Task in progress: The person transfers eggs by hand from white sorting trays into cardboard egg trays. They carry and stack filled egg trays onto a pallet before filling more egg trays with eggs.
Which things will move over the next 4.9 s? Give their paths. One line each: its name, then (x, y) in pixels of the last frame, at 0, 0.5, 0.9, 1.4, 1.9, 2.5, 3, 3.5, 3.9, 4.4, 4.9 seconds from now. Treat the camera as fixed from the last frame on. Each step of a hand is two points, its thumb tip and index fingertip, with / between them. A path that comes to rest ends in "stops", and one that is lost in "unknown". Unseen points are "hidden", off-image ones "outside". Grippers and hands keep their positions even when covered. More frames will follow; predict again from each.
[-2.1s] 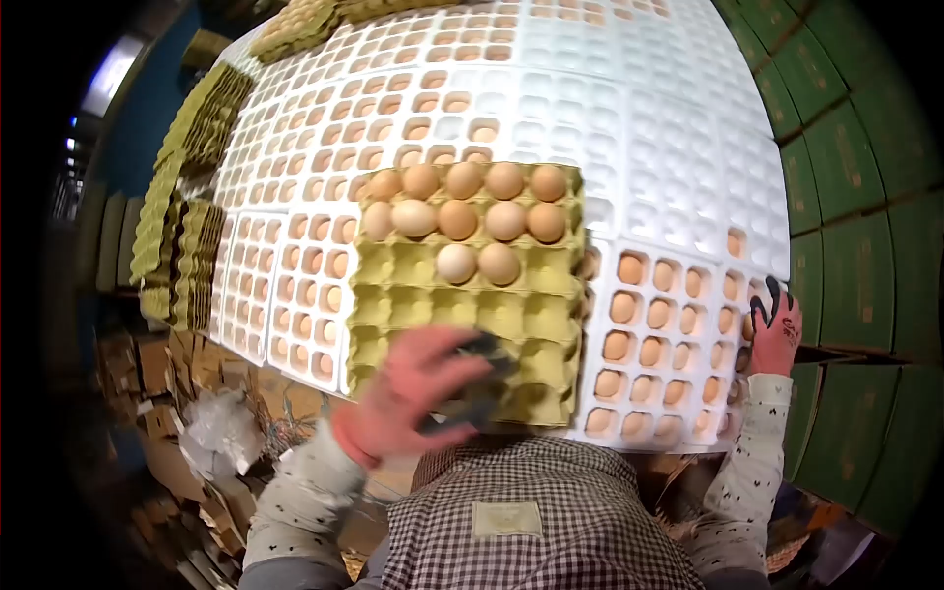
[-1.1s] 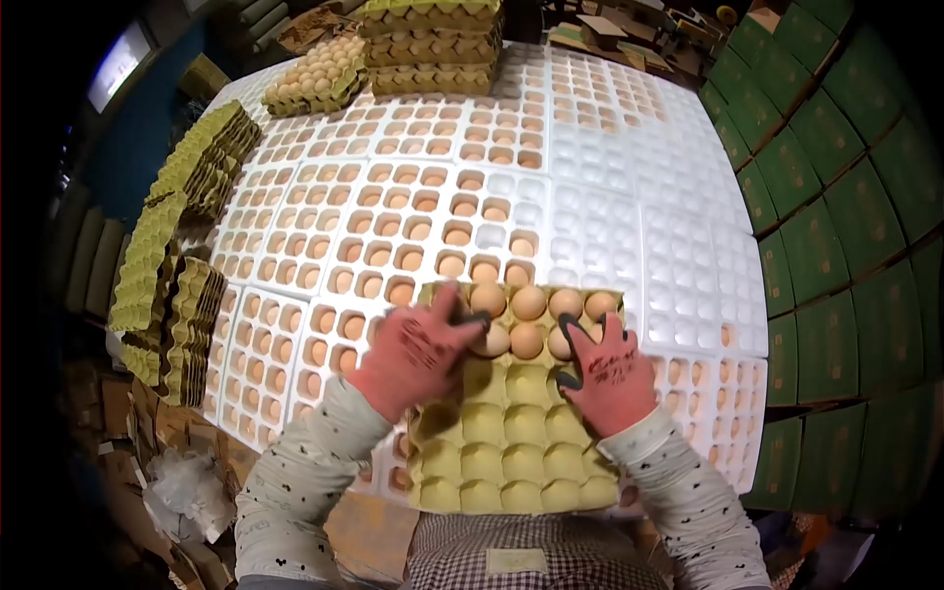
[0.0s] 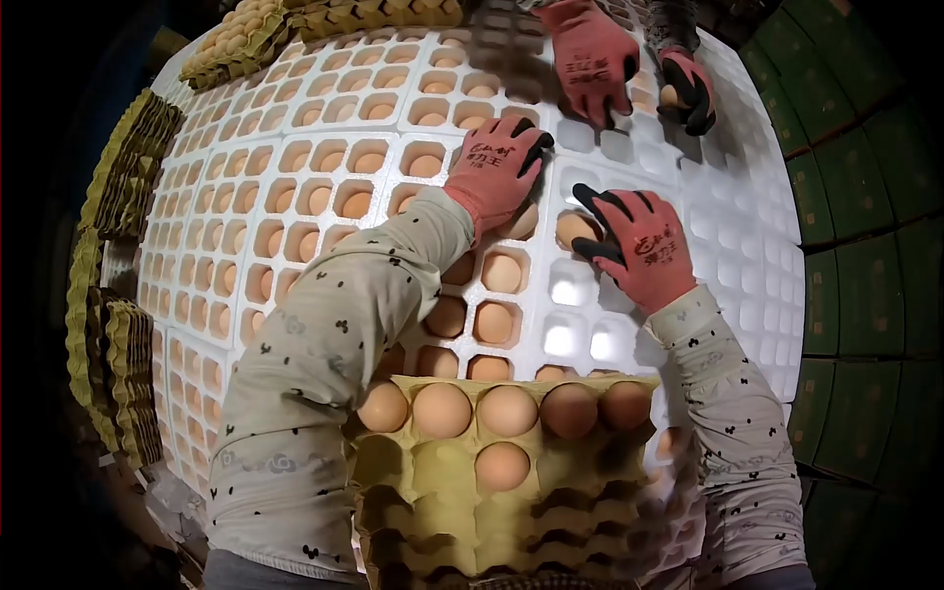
green cardboard egg tray: (501, 487) (501, 487) (501, 487) (501, 487) (501, 487) (501, 487) (501, 487) (449, 466) (195, 296) stops
green cardboard egg tray: hidden hidden hidden hidden hidden hidden hidden hidden (489, 483) (352, 500) (353, 494)
handful of eggs: (487, 207) (516, 183) (522, 177) (522, 177) (522, 177) (522, 177) (522, 177) hidden hidden hidden hidden
handful of eggs: (578, 230) (574, 241) (601, 266) (601, 266) (601, 266) (601, 266) (601, 266) hidden hidden hidden hidden
handful of eggs: (383, 407) (383, 407) (379, 414) (447, 444) (549, 328) (633, 247) (661, 220) hidden hidden hidden hidden
handful of eggs: (503, 465) (503, 465) (526, 495) (586, 426) (674, 297) (659, 302) (684, 271) hidden hidden hidden hidden
handful of eggs: hidden hidden hidden hidden hidden hidden hidden hidden (389, 566) (389, 566) (292, 586)
handful of eggs: hidden hidden hidden hidden hidden hidden hidden hidden (590, 574) outside outside
left hand: (545, 173)/(545, 138) (501, 247)/(530, 222) (364, 462)/(369, 413) (445, 480)/(465, 438) (536, 372)/(563, 299) (661, 192)/(666, 163) (552, 304)/(556, 262) outside/(292, 577) (337, 540)/(318, 498) outside/(268, 552) outside/(284, 577)
right hand: (592, 258)/(594, 199) (592, 267)/(599, 242) (543, 523)/(546, 481) (597, 461)/(624, 412) (670, 335)/(696, 282) (647, 249)/(673, 223) (648, 348)/(653, 316) outside/(644, 579) (589, 556)/(632, 504) outside/(478, 544) outside/(487, 588)

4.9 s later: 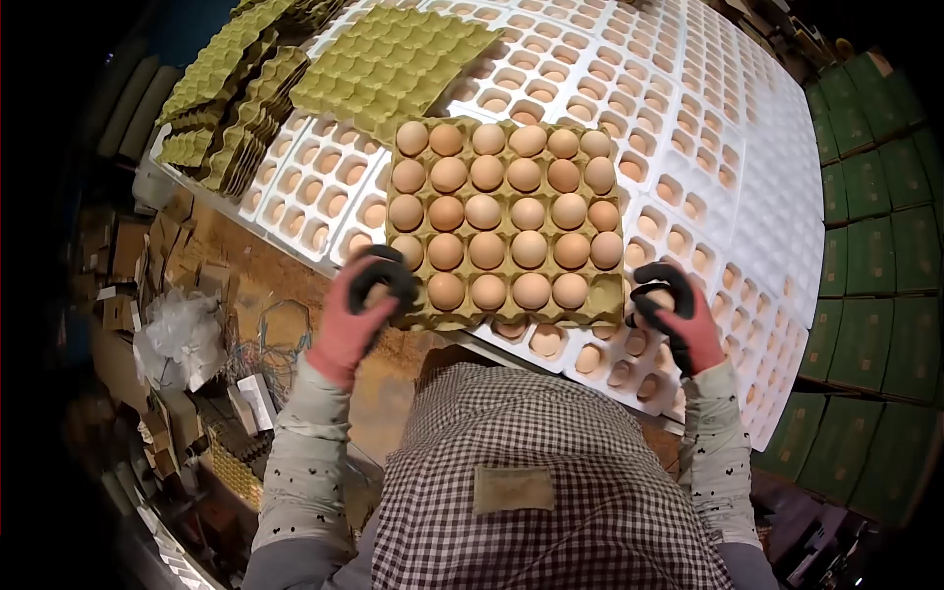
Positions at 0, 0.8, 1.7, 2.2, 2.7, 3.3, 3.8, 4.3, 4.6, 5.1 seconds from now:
handful of eggs: (381, 292) (546, 241) hidden hidden hidden hidden hidden hidden hidden hidden
handful of eggs: (658, 299) (721, 244) (761, 261) hidden hidden hidden hidden hidden hidden hidden
handful of eggs: (407, 251) hidden hidden (410, 252) (441, 254) (490, 239) (777, 219) hidden hidden hidden
handful of eggs: (606, 249) (606, 249) (607, 252) (607, 253) (558, 246) (705, 307) (779, 273) hidden hidden hidden
handful of eggs: hidden hidden hidden (412, 197) (412, 197) (412, 197) (428, 199) (446, 202) (459, 204) (434, 214)
left hand: (395, 303)/(396, 257) (556, 255)/(546, 201) (746, 171)/(757, 145) (399, 287)/(420, 227) (434, 282)/(447, 225) (485, 267)/(479, 214) (778, 243)/(787, 225) (776, 208)/(783, 188) (508, 208)/(514, 165) (423, 231)/(422, 179)
right hand: (632, 306)/(637, 270) (714, 267)/(733, 239) (756, 254)/(770, 239) (612, 279)/(617, 227) (553, 277)/(560, 226) (744, 283)/(698, 279) (780, 273)/(793, 251) (770, 217)/(778, 209) (705, 237)/(704, 196) (588, 228)/(590, 187)

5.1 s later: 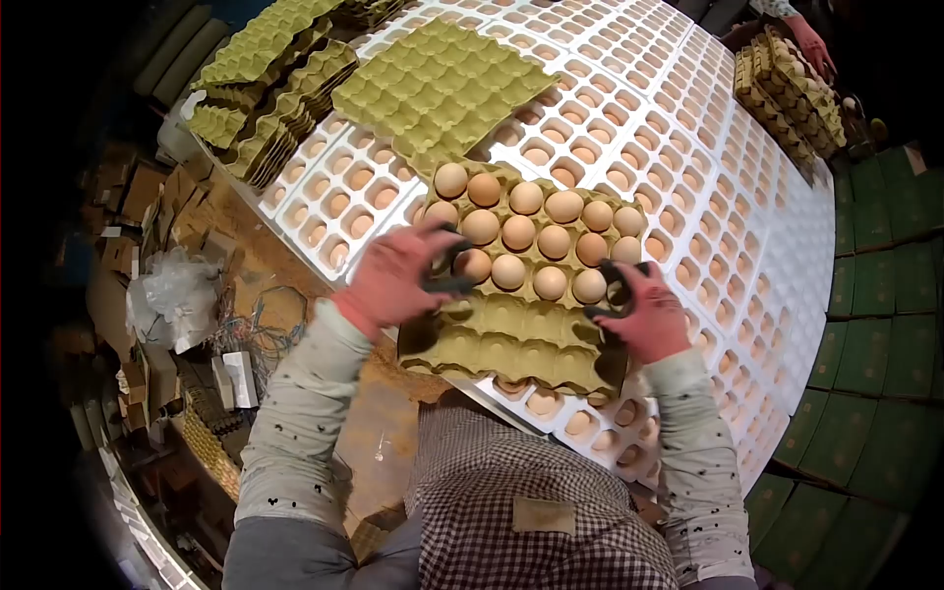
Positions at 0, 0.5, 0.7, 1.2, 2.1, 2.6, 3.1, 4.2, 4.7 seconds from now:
handful of eggs: (460, 265) (510, 276) (498, 268) (807, 367) hidden hidden hidden hidden hidden
handful of eggs: (593, 286) (598, 303) (673, 356) (789, 390) hidden hidden hidden hidden hidden
handful of eggs: hidden (444, 218) (444, 218) (444, 218) (444, 218) (439, 221) (479, 218) hidden hidden
handful of eggs: (627, 252) (627, 252) (627, 252) (627, 252) (627, 252) (626, 259) (587, 242) (786, 285) (781, 281)
left hand: (448, 285)/(457, 233) (493, 297)/(514, 258) (507, 297)/(515, 246) (794, 372)/(807, 358) (776, 392)/(800, 351) (432, 234)/(443, 192) (466, 252)/(485, 192) (769, 240)/(777, 229) (792, 267)/(804, 247)
right hand: (606, 309)/(617, 269) (612, 293)/(599, 275) (715, 345)/(678, 341) (789, 401)/(806, 389) (789, 365)/(801, 346) (623, 289)/(643, 245) (583, 266)/(598, 233) (785, 297)/(795, 272) (780, 291)/(790, 278)

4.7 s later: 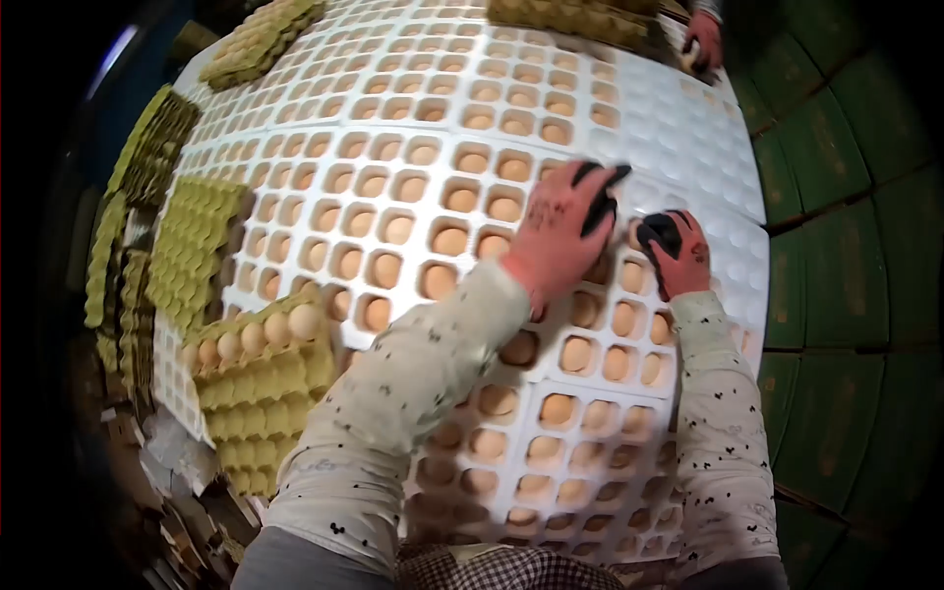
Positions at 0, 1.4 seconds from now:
handful of eggs: (305, 320) (245, 340)
left hand: (604, 225)/(612, 177) (229, 381)/(218, 335)
right hand: (643, 249)/(656, 220) (252, 371)/(260, 317)

